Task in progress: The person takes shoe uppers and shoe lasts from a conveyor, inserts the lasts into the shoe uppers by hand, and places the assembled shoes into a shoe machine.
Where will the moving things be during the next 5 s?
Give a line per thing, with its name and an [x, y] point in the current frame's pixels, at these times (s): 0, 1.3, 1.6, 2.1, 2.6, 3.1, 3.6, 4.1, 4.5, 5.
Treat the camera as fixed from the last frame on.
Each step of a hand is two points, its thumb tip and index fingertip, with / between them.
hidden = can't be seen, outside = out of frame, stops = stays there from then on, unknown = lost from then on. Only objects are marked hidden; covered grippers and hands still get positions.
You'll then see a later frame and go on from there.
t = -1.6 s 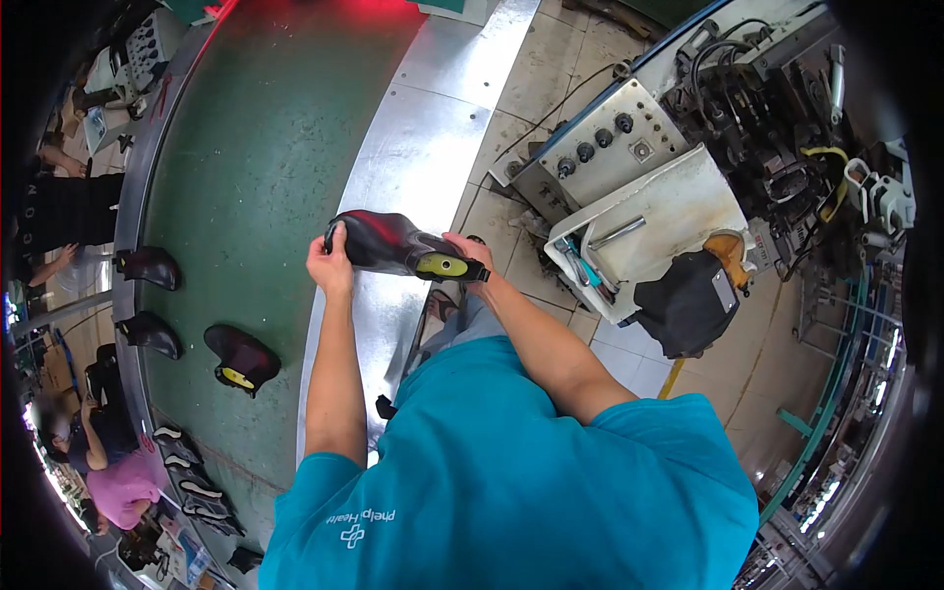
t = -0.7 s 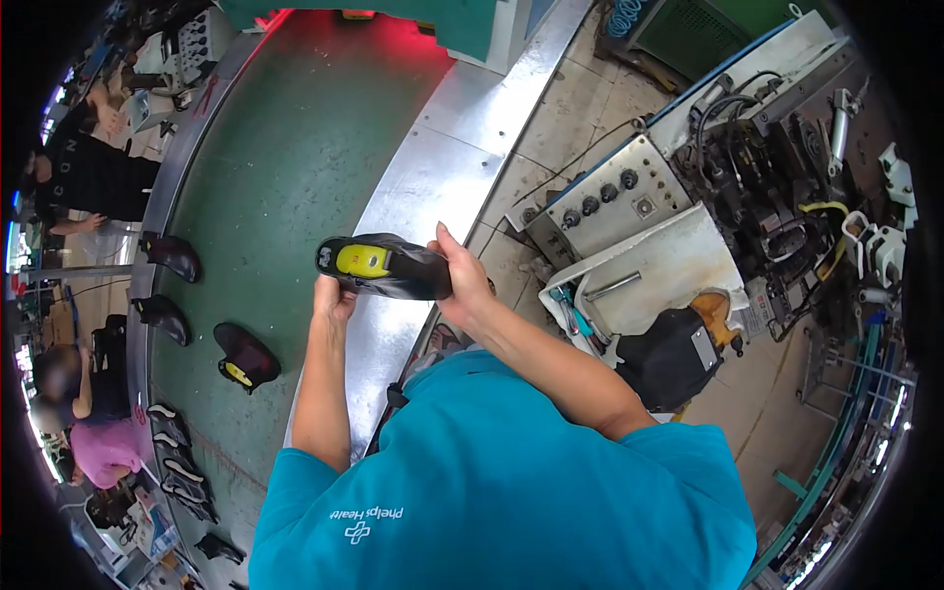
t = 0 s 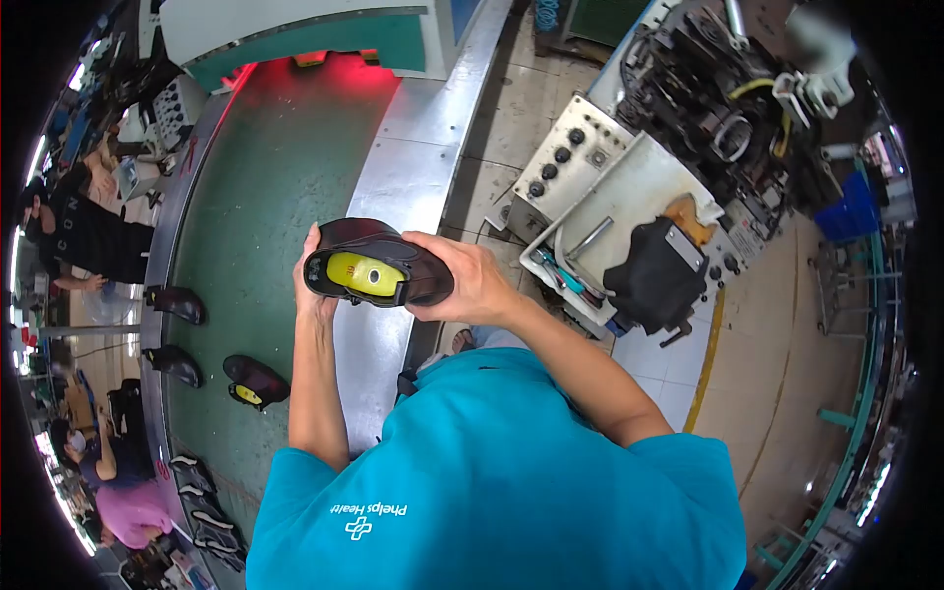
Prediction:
black shoe upper on yellow last: [378, 267] [708, 312] [704, 285] [729, 206] [740, 163] [735, 168] [731, 167] [725, 168] stops
left hand: [314, 228]/[337, 229] [753, 263]/[729, 255] [754, 234]/[732, 228] [744, 155]/[738, 182] [749, 124]/[742, 144] [746, 124]/[736, 143] [730, 135]/[727, 157] [709, 141]/[715, 150] [737, 132]/[729, 154] [727, 131]/[726, 151]
right hand: [418, 307]/[409, 236] [724, 286]/[708, 294] [721, 271]/[701, 267] [758, 193]/[739, 186] [765, 155]/[744, 148] [759, 157]/[741, 142] [756, 172]/[738, 170] [749, 178]/[737, 172] [749, 165]/[724, 163] [748, 168]/[725, 160]

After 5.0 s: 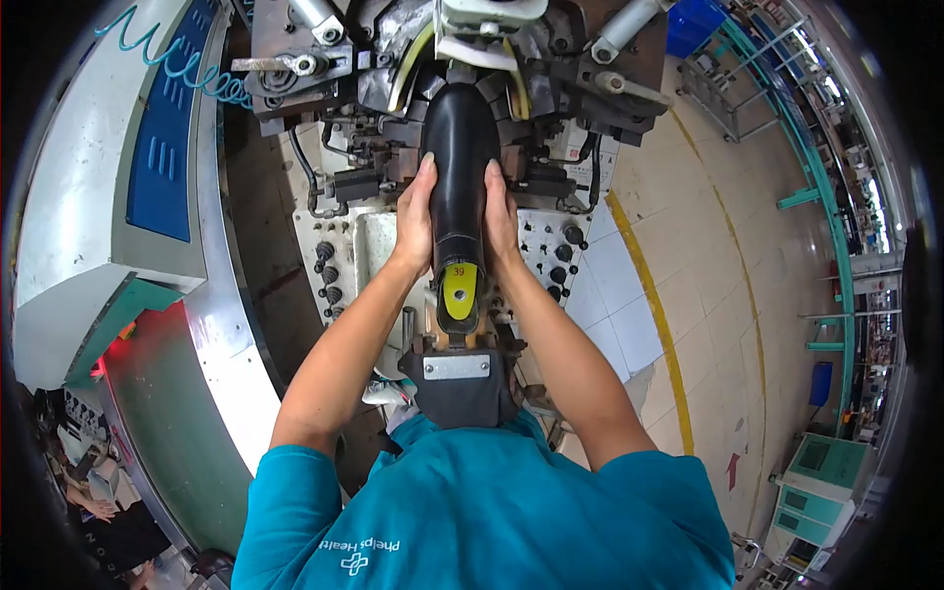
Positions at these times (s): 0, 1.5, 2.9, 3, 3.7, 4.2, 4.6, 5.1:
black shoe upper on yellow last: [460, 204] [459, 244] [459, 235] [460, 225] [458, 225] [460, 235] [459, 234] [459, 242]
left hand: [422, 161]/[452, 168] [430, 361]/[425, 314] [375, 482]/[381, 489] [376, 482]/[382, 486] [385, 483]/[383, 483] [386, 479]/[383, 479] [391, 481]/[390, 481] [400, 472]/[399, 471]
right hand: [496, 165]/[465, 170] [509, 218]/[459, 220] [493, 232]/[457, 215] [495, 226]/[469, 206] [495, 230]/[461, 215] [490, 217]/[452, 216] [485, 221]/[446, 221] [483, 224]/[451, 214]

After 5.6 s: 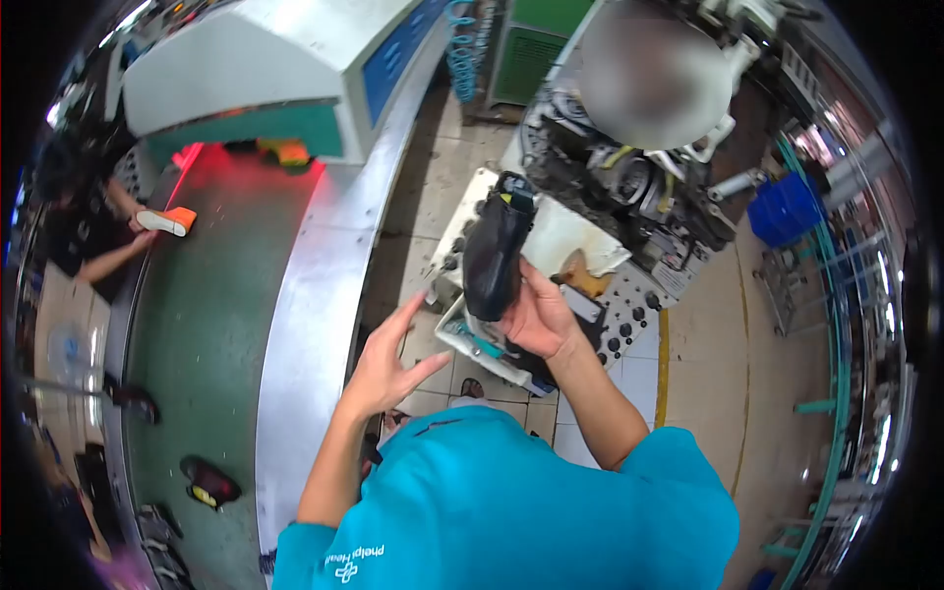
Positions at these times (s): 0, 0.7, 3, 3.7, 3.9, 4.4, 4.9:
black shoe upper on yellow last: [497, 248] [259, 341] [210, 463] stops
left hand: [445, 358]/[423, 293] [287, 370]/[252, 343] [296, 428]/[270, 436] stops
right hand: [526, 255]/[489, 260] [294, 341]/[302, 374] [366, 394]/[331, 397] [304, 405]/[260, 413] [289, 399]/[248, 401] [248, 396]/[225, 390] [230, 371]/[224, 362]

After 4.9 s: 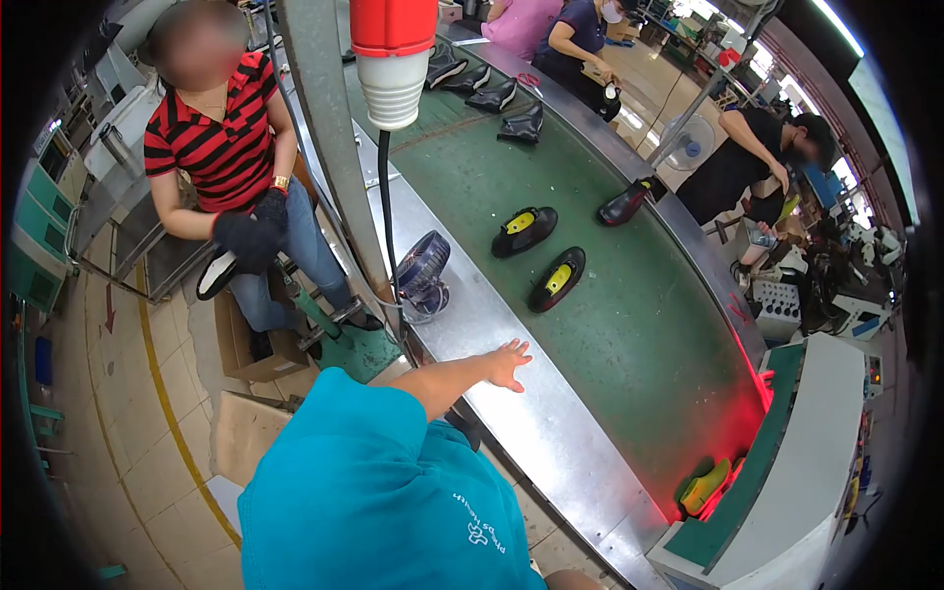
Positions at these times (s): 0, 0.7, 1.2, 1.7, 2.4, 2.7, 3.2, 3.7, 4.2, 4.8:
left hand: [519, 394]/[530, 357] outside outside outside unknown
right hand: [639, 520]/[645, 503] [534, 462]/[540, 473] [533, 453]/[533, 470] stops

